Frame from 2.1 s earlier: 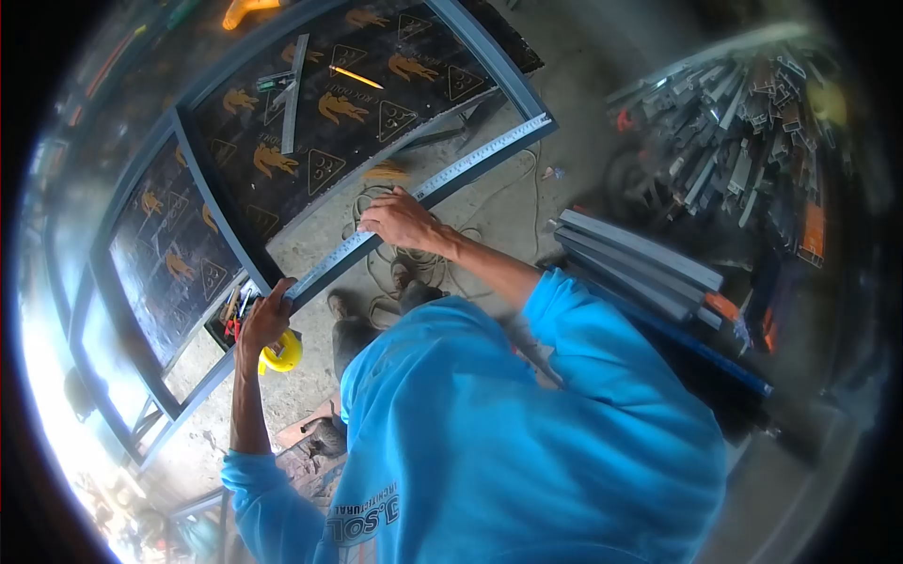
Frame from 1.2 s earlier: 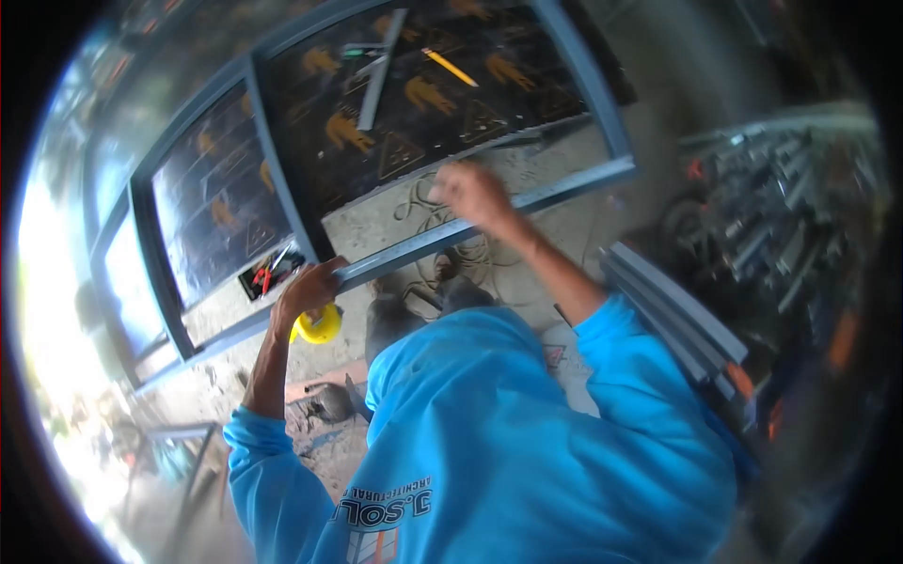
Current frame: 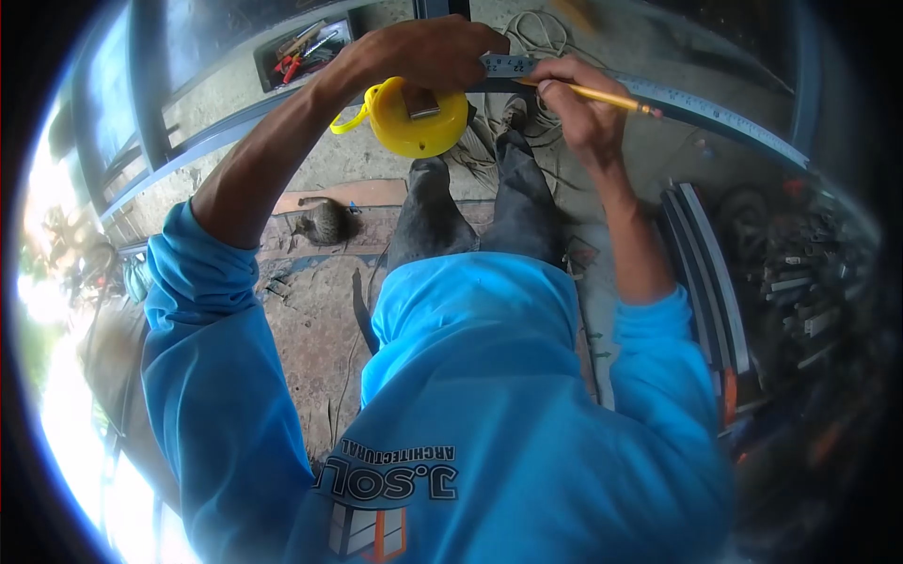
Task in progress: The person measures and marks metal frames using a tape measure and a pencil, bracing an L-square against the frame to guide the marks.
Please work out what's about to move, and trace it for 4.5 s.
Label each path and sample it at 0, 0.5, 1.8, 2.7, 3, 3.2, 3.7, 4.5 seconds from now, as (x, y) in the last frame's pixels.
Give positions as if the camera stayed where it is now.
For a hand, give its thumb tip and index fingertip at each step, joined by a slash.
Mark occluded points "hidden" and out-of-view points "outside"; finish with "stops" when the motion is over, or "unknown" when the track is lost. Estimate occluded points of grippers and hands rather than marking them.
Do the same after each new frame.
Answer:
yellow tape measure: (418, 117) (416, 117) (414, 111) outside (215, 9) stops
yellow pencil: (593, 94) (581, 104) (692, 113) (581, 214) (553, 79) (545, 76) (540, 64) outside
left hand: (472, 70)/(490, 57) (474, 70)/(491, 52) (485, 71)/(499, 57) outside (423, 66)/(422, 47) (498, 99)/(494, 75) (502, 79)/(494, 73) (475, 46)/(441, 24)
right hand: (546, 83)/(536, 80) (534, 90)/(532, 92) (681, 92)/(664, 73) (553, 201)/(563, 189) (537, 90)/(550, 73) (526, 95)/(530, 76) (513, 72)/(530, 74) outside

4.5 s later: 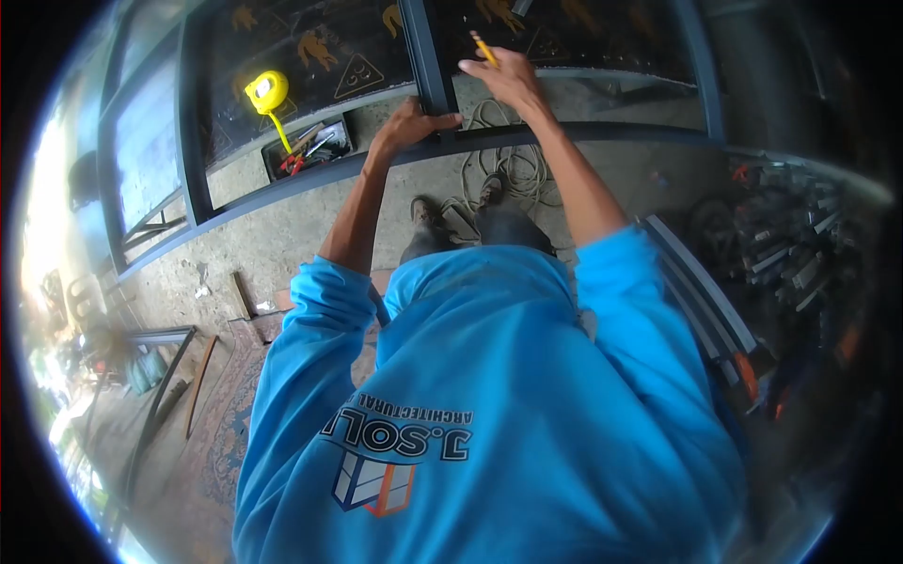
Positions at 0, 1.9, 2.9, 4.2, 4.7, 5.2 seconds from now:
yellow pencil: (485, 51) hidden outside (508, 252) (549, 184) (512, 181)

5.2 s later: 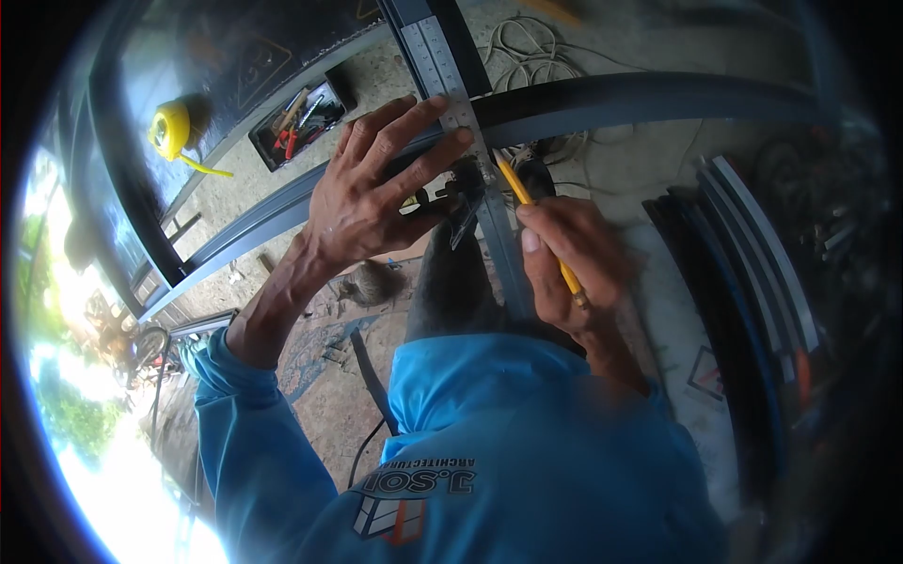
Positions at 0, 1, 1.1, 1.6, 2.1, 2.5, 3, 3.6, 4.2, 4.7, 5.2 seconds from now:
yellow pencil: (542, 230) (567, 251) (556, 280) (509, 263) (518, 249) (570, 237) (511, 243) (514, 232) (583, 256) (534, 216) (532, 201)
steel L-square: (478, 155) (479, 157) (478, 158) (446, 170) (454, 159) (449, 160) (449, 158) (444, 158) (440, 173) (443, 177) (448, 171)
left hand: (434, 197)/(469, 138) (430, 200)/(467, 138) (432, 200)/(468, 139) (412, 221)/(435, 158) (417, 218)/(445, 151) (416, 218)/(443, 149) (409, 221)/(442, 148) (407, 219)/(441, 147) (408, 219)/(439, 150) (412, 217)/(444, 153) (412, 211)/(443, 153)
right hand: (534, 234)/(526, 210) (546, 265)/(543, 245) (522, 255)/(517, 237) (483, 260)/(477, 246) (498, 252)/(492, 231) (561, 246)/(556, 202) (499, 252)/(490, 214) (505, 235)/(490, 198) (564, 255)/(548, 236) (514, 203)/(507, 181) (510, 194)/(499, 172)

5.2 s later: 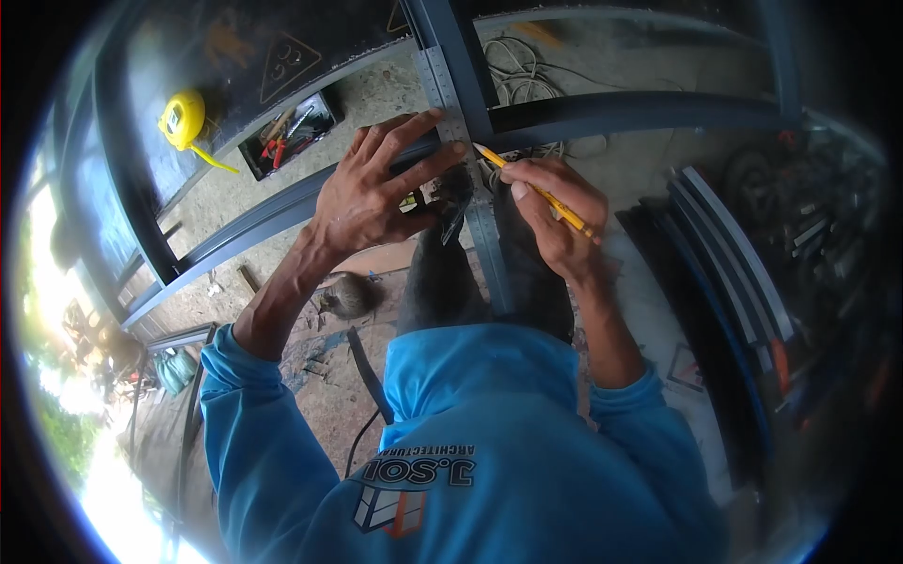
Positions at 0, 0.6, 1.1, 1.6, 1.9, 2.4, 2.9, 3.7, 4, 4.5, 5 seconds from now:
yellow pencil: (536, 192) (567, 239) (507, 211) outside outside outside outside (238, 49) (147, 298) (160, 306) (160, 306)
steel L-square: (468, 166) (476, 190) (336, 188) outside stops
left hand: (425, 205)/(463, 152) (428, 208)/(466, 154) (316, 273)/(282, 249) (174, 205)/(157, 204) (127, 241)/(127, 236) (170, 297)/(159, 287) (164, 293)/(153, 285) (176, 295)/(157, 283) (176, 289)/(156, 281) stops
right hand: (519, 186)/(512, 168) (538, 243)/(546, 237) (438, 228)/(438, 193) outside (172, 78)/(183, 63) (202, 312)/(175, 300) (196, 311)/(172, 304) (206, 29)/(224, 2) (146, 282)/(148, 268) (164, 295)/(161, 297) (165, 294)/(160, 296)

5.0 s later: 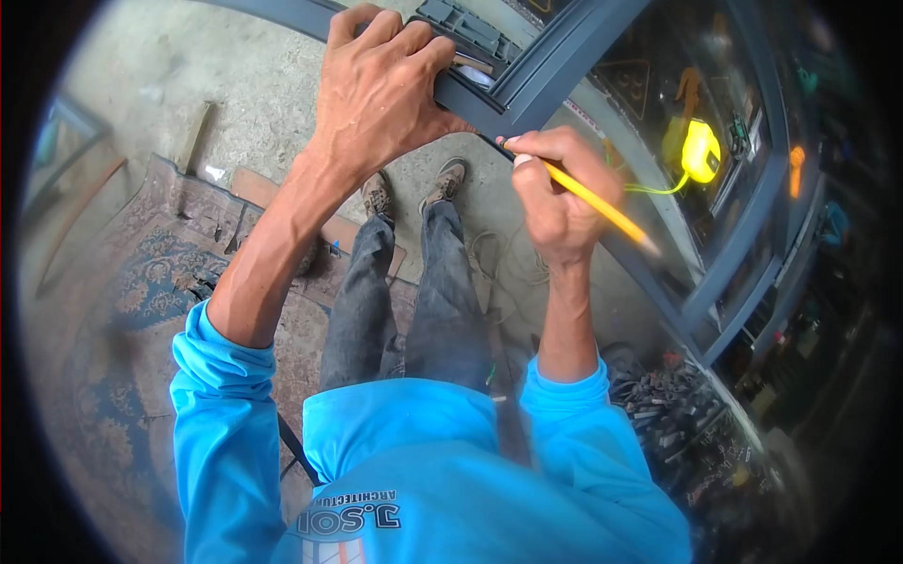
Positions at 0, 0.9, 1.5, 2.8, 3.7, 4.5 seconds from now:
yellow tape measure: (701, 151) (701, 151) (701, 151) (701, 151) (701, 151) (683, 146)
yellow pencil: (581, 195) (548, 222) (586, 209) (573, 223) (596, 231) hidden
left hand: (462, 124)/(441, 64) (456, 124)/(441, 57) (461, 124)/(439, 69) (463, 122)/(437, 70) (460, 120)/(433, 71) (703, 161)/(658, 119)
right hand: (530, 150)/(524, 138) (519, 168)/(517, 148) (541, 177)/(538, 150) (539, 178)/(541, 160) (547, 184)/(545, 172) (679, 153)/(688, 148)

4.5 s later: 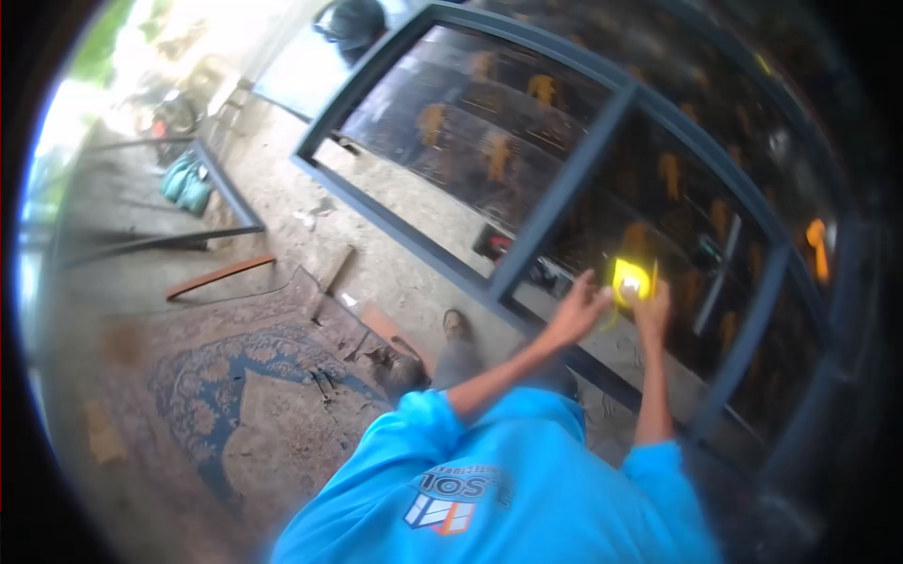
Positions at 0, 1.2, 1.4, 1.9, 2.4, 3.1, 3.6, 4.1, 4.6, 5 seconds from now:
yellow tape measure: (632, 283) (548, 388) (603, 402) (574, 369) stops
left hand: (605, 290)/(591, 273) (339, 171)/(346, 170) (313, 148)/(316, 146) (297, 143)/(303, 141) (373, 153)/(376, 148) (522, 277)/(522, 261) stops
right hand: (624, 290)/(644, 283) (549, 370)/(548, 367) (597, 382)/(599, 384) (570, 344)/(576, 348) stops

